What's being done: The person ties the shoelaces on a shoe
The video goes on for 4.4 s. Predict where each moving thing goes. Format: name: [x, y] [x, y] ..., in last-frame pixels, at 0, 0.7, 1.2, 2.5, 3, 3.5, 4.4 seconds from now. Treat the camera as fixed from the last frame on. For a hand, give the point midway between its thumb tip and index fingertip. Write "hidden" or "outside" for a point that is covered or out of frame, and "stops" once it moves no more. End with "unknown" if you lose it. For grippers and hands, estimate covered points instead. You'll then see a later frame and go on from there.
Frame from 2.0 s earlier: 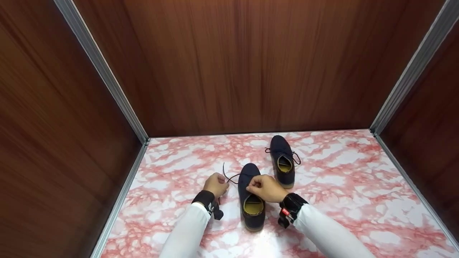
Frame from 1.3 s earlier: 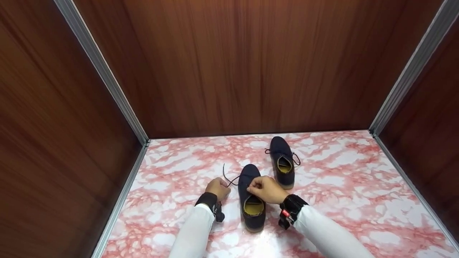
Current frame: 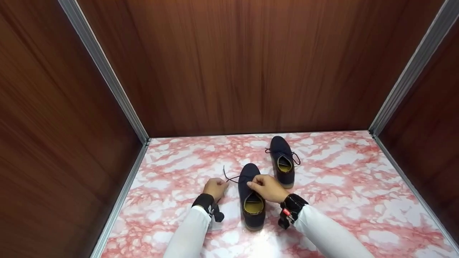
dark shoelace: [240, 180] [241, 179] [249, 182] [253, 187] stops
left hand: [231, 184] [233, 178] [244, 181] [260, 197] [251, 193] [245, 181] [257, 178]
right hand: [254, 184] [258, 179] [261, 175] stops

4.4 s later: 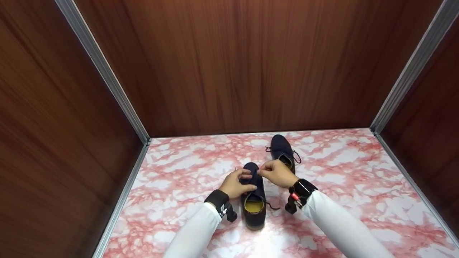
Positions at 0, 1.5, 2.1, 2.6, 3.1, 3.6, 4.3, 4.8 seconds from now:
right hand: [263, 172] [268, 168] [260, 191] [259, 195] [267, 194] [267, 194] [264, 183] [260, 181]

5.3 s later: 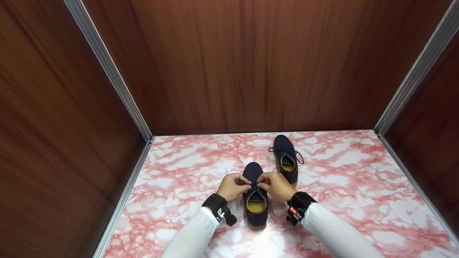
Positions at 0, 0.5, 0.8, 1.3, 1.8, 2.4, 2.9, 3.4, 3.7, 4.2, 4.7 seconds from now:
right hand: [261, 182] [262, 182] [262, 181] [261, 181] [264, 182] [263, 182] [264, 183] [263, 183] [265, 183] [268, 185] [266, 195]

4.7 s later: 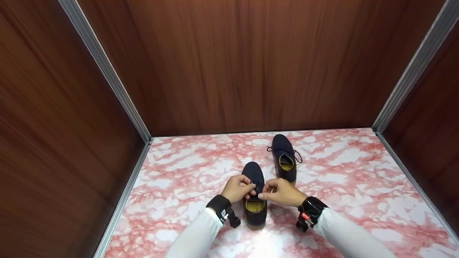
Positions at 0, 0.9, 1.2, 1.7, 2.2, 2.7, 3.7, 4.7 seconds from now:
left hand: [257, 184] [257, 184] [257, 184] [254, 182] [247, 179] [243, 179] [235, 181] [228, 186]
right hand: [265, 194] [267, 199] [265, 199] [270, 188] [273, 180] [275, 180] [278, 180] [285, 180]

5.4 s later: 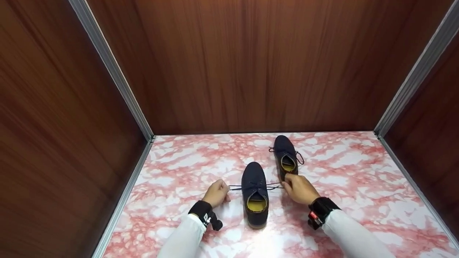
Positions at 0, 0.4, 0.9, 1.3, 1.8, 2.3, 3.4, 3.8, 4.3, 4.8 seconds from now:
navy shoe with yellow lining: [255, 196] [255, 196] [255, 196] [255, 196] [255, 196] [255, 194] [251, 166] stops
dark shoelace: [255, 187] [255, 187] [256, 187] [256, 187] [256, 187] [256, 187] [253, 161] stops
left hand: [231, 187] [234, 187] [232, 183] [244, 192] [251, 193] [253, 193] [248, 168] [248, 164] [248, 162] [247, 167]
right hand: [288, 182] [286, 185] [284, 184] [278, 195] [269, 195] [266, 194] [263, 170] [264, 166] stops

